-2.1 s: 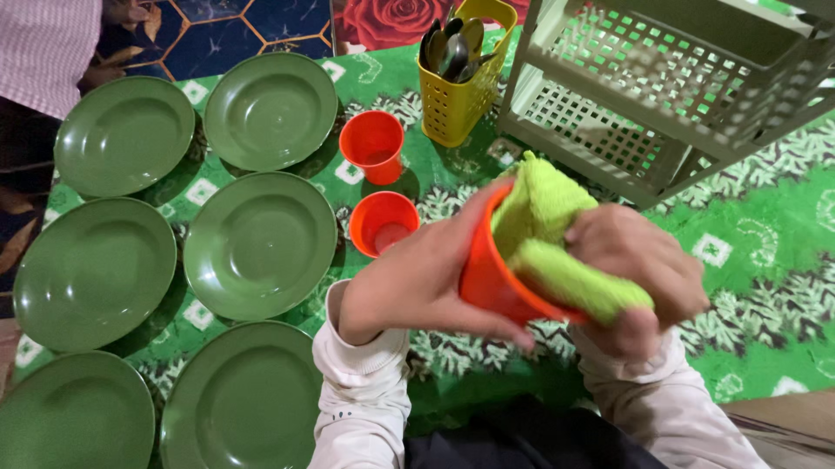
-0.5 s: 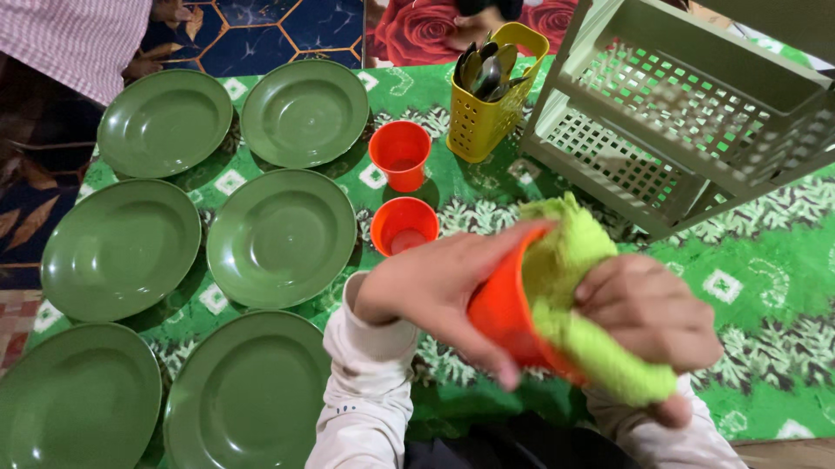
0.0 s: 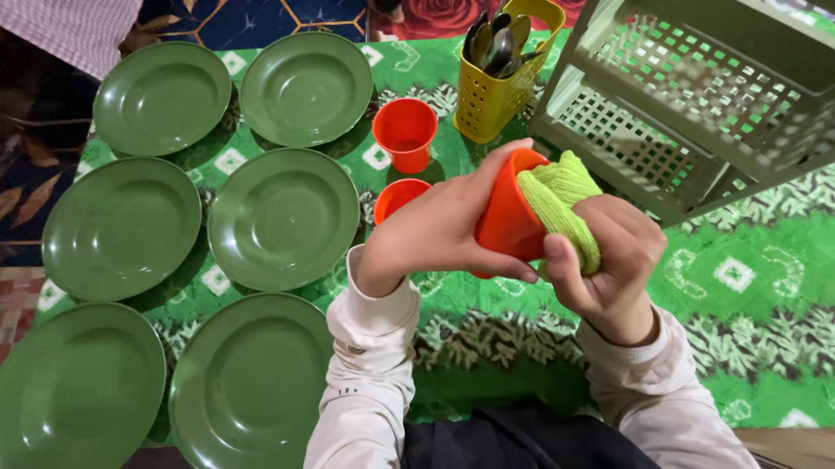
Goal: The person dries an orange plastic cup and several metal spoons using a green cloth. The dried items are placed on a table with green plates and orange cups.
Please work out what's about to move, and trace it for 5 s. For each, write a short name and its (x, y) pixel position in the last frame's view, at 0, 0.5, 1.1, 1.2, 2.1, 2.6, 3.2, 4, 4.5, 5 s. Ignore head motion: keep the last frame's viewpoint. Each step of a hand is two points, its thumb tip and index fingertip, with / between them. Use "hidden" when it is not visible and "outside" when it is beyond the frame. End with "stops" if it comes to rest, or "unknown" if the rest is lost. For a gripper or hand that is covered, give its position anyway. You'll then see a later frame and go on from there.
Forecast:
orange plastic cup: (511, 215) (504, 299) (521, 317) (527, 313) (520, 276) (519, 260) (518, 237) (515, 254) (517, 250) (523, 253)
lime green cloth: (564, 202) (564, 278) (587, 300) (594, 296) (581, 242) (580, 242) (573, 219) (570, 229) (572, 224) (589, 244)
left hand: (529, 284)/(530, 143) (483, 370)/(548, 207) (505, 377)/(574, 215) (498, 366)/(571, 224) (514, 330)/(560, 198) (519, 328)/(548, 180) (542, 302)/(531, 157) (527, 326)/(536, 163) (533, 318)/(529, 168) (531, 327)/(549, 167)
right hand: (549, 234)/(565, 227) (635, 404)/(576, 319) (703, 450)/(613, 351) (701, 436)/(622, 342) (638, 326)/(610, 275) (616, 333)/(601, 273) (573, 264)/(582, 248) (611, 300)/(588, 269) (598, 276)/(585, 245) (663, 364)/(615, 272)

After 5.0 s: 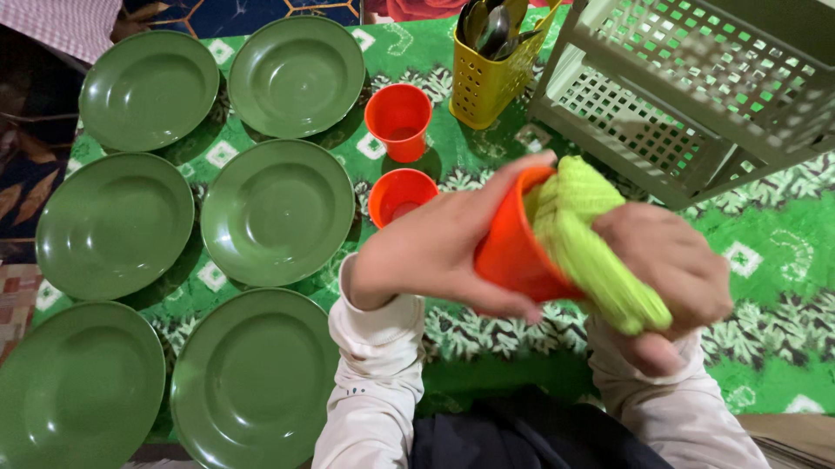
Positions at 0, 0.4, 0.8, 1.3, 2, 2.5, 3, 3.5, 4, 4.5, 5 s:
orange plastic cup: (517, 248) (510, 241) (505, 302) (521, 216) (519, 231) (514, 294) (504, 212) (506, 264) (509, 291) (523, 229) (508, 278)
lime green cloth: (583, 238) (561, 210) (565, 283) (572, 197) (571, 206) (573, 271) (558, 200) (559, 232) (572, 282) (572, 213) (566, 258)
left hand: (525, 324)/(543, 156) (525, 303)/(522, 148) (486, 371)/(548, 198) (546, 275)/(513, 127) (539, 298)/(531, 140) (500, 373)/(552, 192) (526, 273)/(507, 128) (516, 335)/(534, 158) (508, 374)/(555, 182) (546, 297)/(506, 128) (520, 363)/(534, 170)
right hand: (659, 367)/(612, 266) (576, 252)/(570, 235) (749, 430)/(600, 331) (557, 222)/(570, 219) (599, 252)/(587, 231) (675, 425)/(597, 321) (532, 238)/(555, 227) (615, 314)/(578, 260) (688, 430)/(604, 330) (568, 269)/(581, 241) (624, 354)/(591, 296)

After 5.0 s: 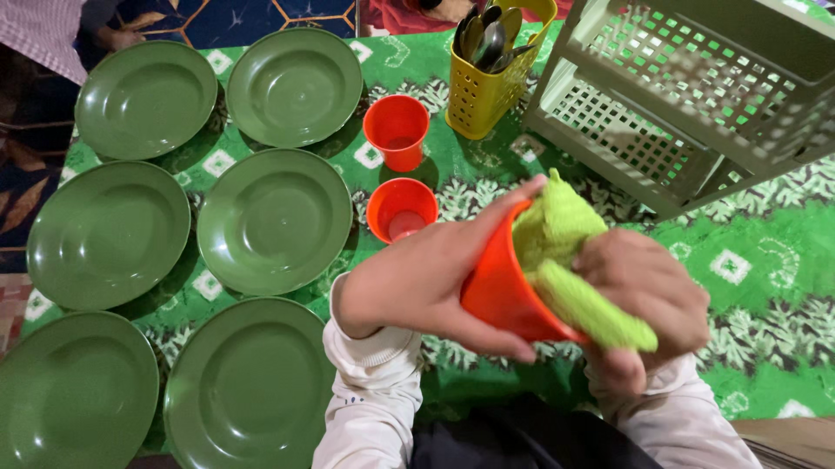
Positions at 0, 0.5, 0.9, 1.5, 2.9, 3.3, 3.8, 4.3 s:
orange plastic cup: (508, 283) (505, 296) (503, 263) (488, 312) (500, 331) (503, 200) (506, 330) (522, 324)
lime green cloth: (564, 263) (569, 287) (556, 234) (545, 284) (564, 306) (542, 193) (572, 313) (588, 303)
left hand: (520, 366)/(532, 177) (513, 375)/(540, 176) (533, 342)/(494, 154) (504, 394)/(517, 187) (480, 404)/(549, 220) (513, 256)/(486, 119) (492, 404)/(555, 216) (503, 397)/(555, 207)
right hand: (621, 356)/(588, 300) (667, 430)/(598, 329) (584, 314)/(576, 262) (597, 391)/(562, 328) (656, 454)/(589, 357) (510, 210)/(535, 201) (662, 465)/(587, 358) (727, 427)/(633, 357)

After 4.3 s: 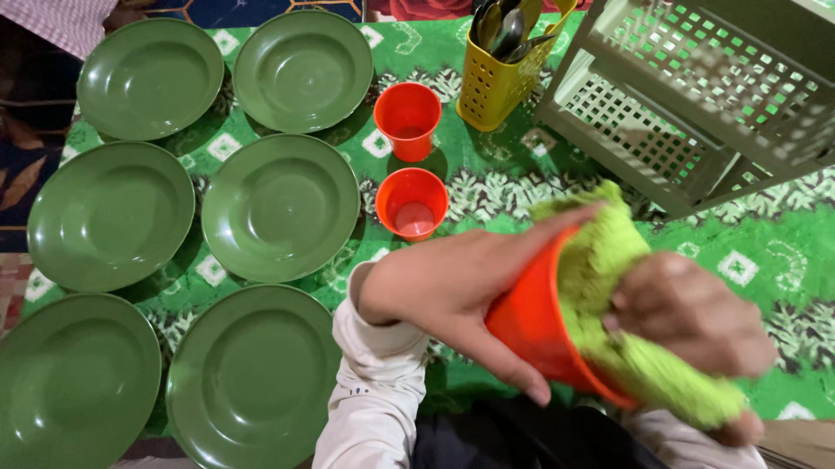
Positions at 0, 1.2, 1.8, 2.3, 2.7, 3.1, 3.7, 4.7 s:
orange plastic cup: (541, 322) (523, 221) (507, 267) (502, 317) (488, 268) (491, 277) (490, 262) (500, 303)
lime green cloth: (607, 302) (580, 204) (561, 241) (560, 289) (542, 247) (556, 262) (548, 243) (557, 290)
left hand: (519, 395)/(579, 203) (541, 295)/(523, 118) (513, 334)/(529, 135) (509, 389)/(532, 183) (502, 348)/(509, 154) (488, 349)/(510, 166) (498, 333)/(513, 143) (479, 368)/(566, 182)
right hand: (750, 431)/(652, 358) (596, 267)/(589, 236) (630, 322)/(575, 272) (660, 399)/(578, 322) (576, 324)/(552, 274) (599, 361)/(571, 301) (571, 327)/(557, 275) (635, 440)/(570, 330)

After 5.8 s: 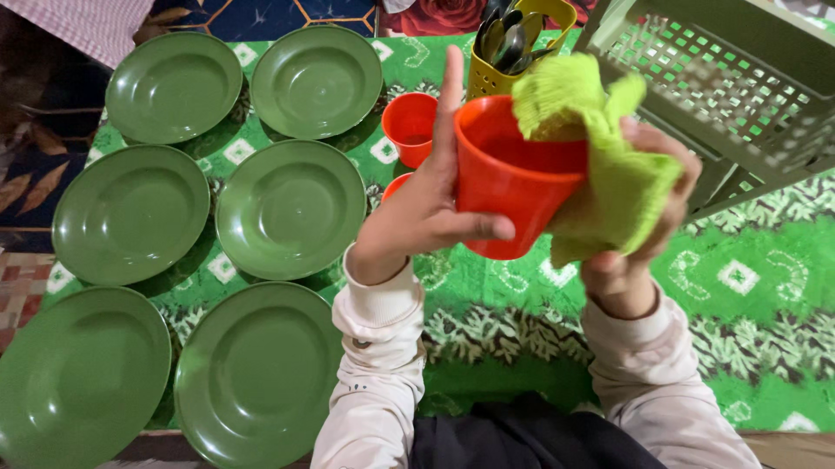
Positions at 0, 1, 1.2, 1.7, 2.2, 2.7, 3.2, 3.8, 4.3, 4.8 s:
orange plastic cup: (517, 173) (552, 171) (562, 162) (566, 184) (574, 219) (563, 176) (535, 149) (546, 161) (552, 152) (535, 142)
lime green cloth: (603, 156) (618, 184) (616, 191) (661, 174) (613, 129) (654, 182) (600, 197) (615, 187) (610, 171) (570, 179)
left hand: (513, 241)/(445, 69) (541, 244)/(497, 93) (548, 237)/(507, 98) (543, 270)/(511, 115) (518, 303)/(514, 137) (537, 265)/(501, 111) (524, 217)/(489, 87) (528, 222)/(504, 99) (535, 221)/(511, 100) (520, 213)/(490, 94)
right hand: (604, 260)/(624, 150) (552, 274)/(618, 225) (542, 253)/(621, 215) (654, 250)/(671, 162) (681, 196)/(606, 136) (630, 259)/(663, 181) (577, 249)/(620, 166) (591, 232)/(651, 149) (593, 227)/(638, 164) (541, 241)/(574, 180)

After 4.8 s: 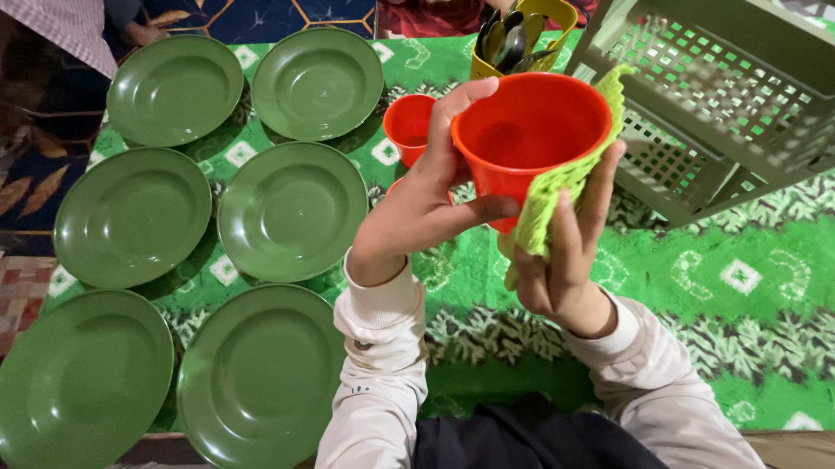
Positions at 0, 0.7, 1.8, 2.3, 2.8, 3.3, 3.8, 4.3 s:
orange plastic cup: (530, 143) (520, 159) (525, 185) (524, 164) (510, 218) (489, 167) (356, 117) (400, 285)
lime green cloth: (565, 180) (557, 211) (604, 235) (557, 244) (586, 201) (591, 225) (574, 191) (581, 218)
left hand: (515, 215)/(485, 96) (529, 234)/(491, 93) (511, 291)/(499, 130) (522, 246)/(498, 99) (474, 141)/(501, 84) (496, 209)/(433, 142) (388, 169)/(212, 35) (412, 329)/(370, 238)
right hand: (537, 242)/(569, 181) (528, 275)/(568, 213) (554, 264)/(625, 195) (544, 269)/(580, 226) (614, 202)/(567, 158) (596, 192)/(578, 141) (566, 182)/(579, 140) (554, 207)/(560, 165)

